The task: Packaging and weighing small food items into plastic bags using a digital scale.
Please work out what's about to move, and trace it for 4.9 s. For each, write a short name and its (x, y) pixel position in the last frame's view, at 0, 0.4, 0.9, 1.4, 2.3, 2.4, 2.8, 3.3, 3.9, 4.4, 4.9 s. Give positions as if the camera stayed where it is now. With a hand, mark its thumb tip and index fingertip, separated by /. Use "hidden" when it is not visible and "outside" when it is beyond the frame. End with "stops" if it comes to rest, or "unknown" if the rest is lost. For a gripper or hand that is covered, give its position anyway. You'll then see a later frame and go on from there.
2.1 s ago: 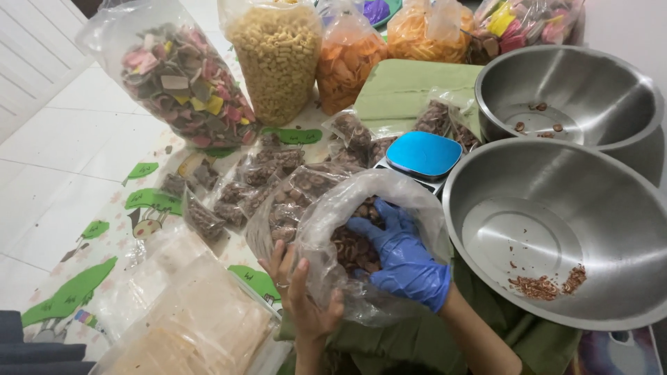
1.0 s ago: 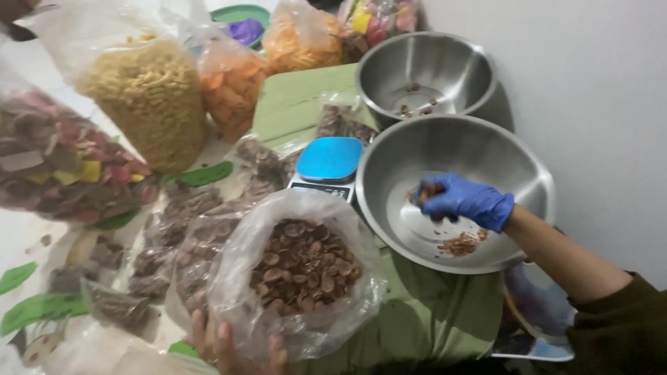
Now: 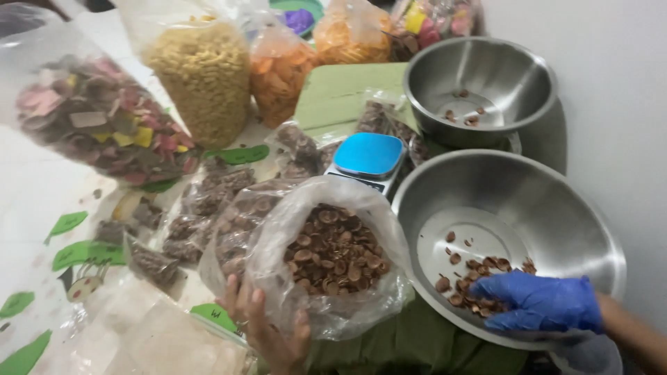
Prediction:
handful of brown snack pieces: hidden hidden hidden hidden (339, 240) (380, 221) (456, 239) hidden hidden hidden hidden
handful of brown snack pieces: hidden hidden hidden hidden hidden hidden hidden hidden hidden (337, 240) (455, 198)
right hand: (482, 317)/(462, 297) (380, 276)/(347, 260) (333, 244)/(326, 239) (312, 277)/(280, 240) (341, 250)/(347, 248) (378, 239)/(369, 231) (448, 244)/(450, 245) (354, 275)/(342, 237) (345, 293)/(321, 258) (339, 252)/(322, 245) (440, 217)/(428, 205)

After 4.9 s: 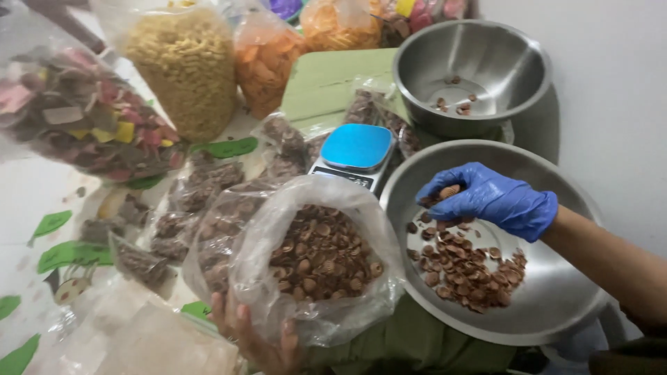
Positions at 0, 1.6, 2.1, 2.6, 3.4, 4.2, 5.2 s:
handful of brown snack pieces: hidden hidden hidden (308, 233) (364, 217) (441, 216) hidden
right hand: (430, 216)/(418, 202) (327, 302)/(292, 238) (323, 295)/(306, 256) (331, 288)/(310, 260) (350, 246)/(337, 233) (425, 224)/(419, 210) (328, 295)/(280, 243)

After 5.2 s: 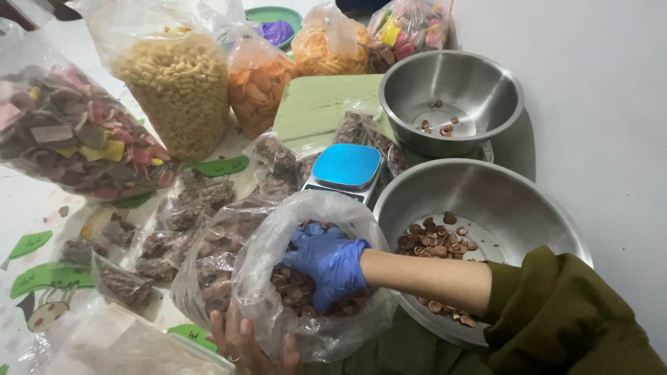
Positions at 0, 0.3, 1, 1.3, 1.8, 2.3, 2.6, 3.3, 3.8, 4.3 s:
handful of brown snack pieces: hidden hidden (396, 221) (442, 226) (440, 239) (438, 243) (437, 244) hidden hidden hidden
left hand: (291, 336)/(245, 323) (290, 336)/(243, 324) (286, 327)/(286, 336) (284, 334)/(287, 339) (285, 335)/(286, 332) (283, 332)/(286, 336) (281, 335)/(288, 334) (286, 339)/(245, 324) (284, 337)/(270, 327) (287, 335)/(247, 323)
right hand: (321, 312)/(273, 260) (307, 278)/(281, 264) (391, 244)/(373, 237) (440, 241)/(426, 236) (441, 256)/(429, 250) (440, 255)/(423, 248) (434, 257)/(421, 249) (347, 275)/(329, 258) (347, 299)/(288, 248) (321, 284)/(288, 254)

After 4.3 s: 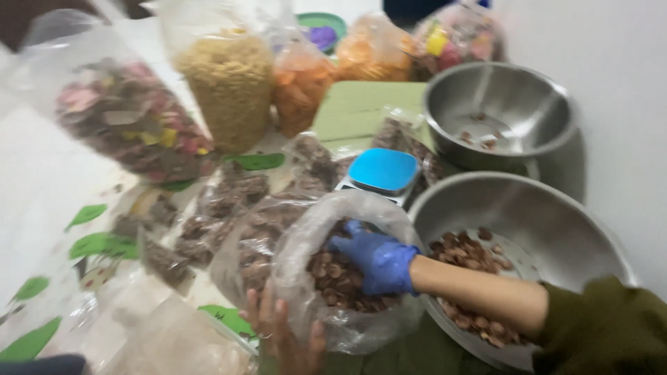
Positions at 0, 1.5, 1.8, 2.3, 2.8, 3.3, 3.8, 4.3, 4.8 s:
handful of brown snack pieces: hidden hidden hidden hidden hidden (326, 263) (389, 261) (487, 264) hidden
right hand: (351, 279)/(322, 246) (465, 274)/(465, 254) (378, 281)/(368, 268) (325, 311)/(290, 258) (327, 290)/(305, 264) (326, 268)/(318, 250) (375, 270)/(358, 249) (477, 280)/(467, 252) (377, 300)/(359, 284)

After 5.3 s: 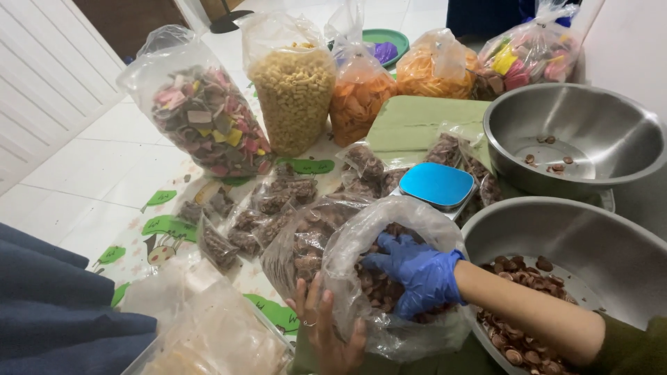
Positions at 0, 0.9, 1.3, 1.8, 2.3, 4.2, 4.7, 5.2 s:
handful of brown snack pieces: hidden hidden (382, 268) (425, 265) (526, 278) hidden hidden hidden
handful of brown snack pieces: hidden hidden hidden hidden hidden (376, 263) (453, 250) (523, 267)
right hand: (395, 314)/(357, 256) (397, 303)/(392, 290) (390, 278)/(385, 272) (430, 284)/(420, 280) (528, 287)/(517, 275) (372, 282)/(372, 263) (447, 272)/(426, 259) (512, 284)/(503, 248)

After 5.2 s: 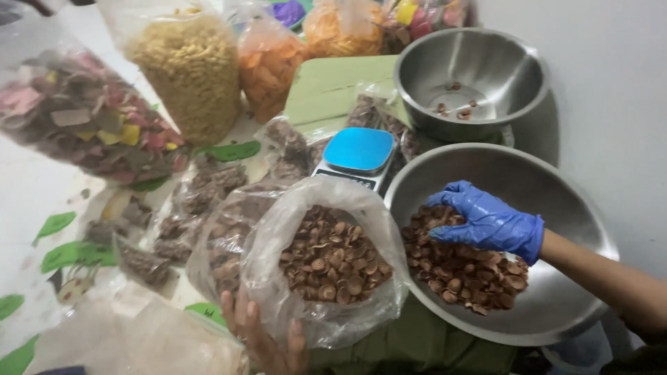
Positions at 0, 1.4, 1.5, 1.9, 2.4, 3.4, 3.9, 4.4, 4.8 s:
handful of brown snack pieces: hidden (358, 233) (390, 219) (436, 228) hidden hidden hidden hidden hidden
handful of brown snack pieces: hidden hidden hidden hidden hidden hidden hidden (314, 246) (380, 242)
left hand: (287, 316)/(292, 323) (297, 322)/(253, 307) (296, 322)/(253, 308) (297, 323)/(252, 308) (295, 320)/(252, 307) (300, 319)/(255, 305) (301, 321)/(274, 308) (300, 320)/(270, 308) (298, 319)/(256, 306)
right hand: (435, 236)/(424, 203) (346, 246)/(333, 241) (382, 230)/(359, 223) (427, 241)/(414, 223) (309, 235)/(298, 225) (334, 271)/(308, 254) (338, 284)/(306, 253) (325, 258)/(308, 243) (364, 246)/(354, 244)

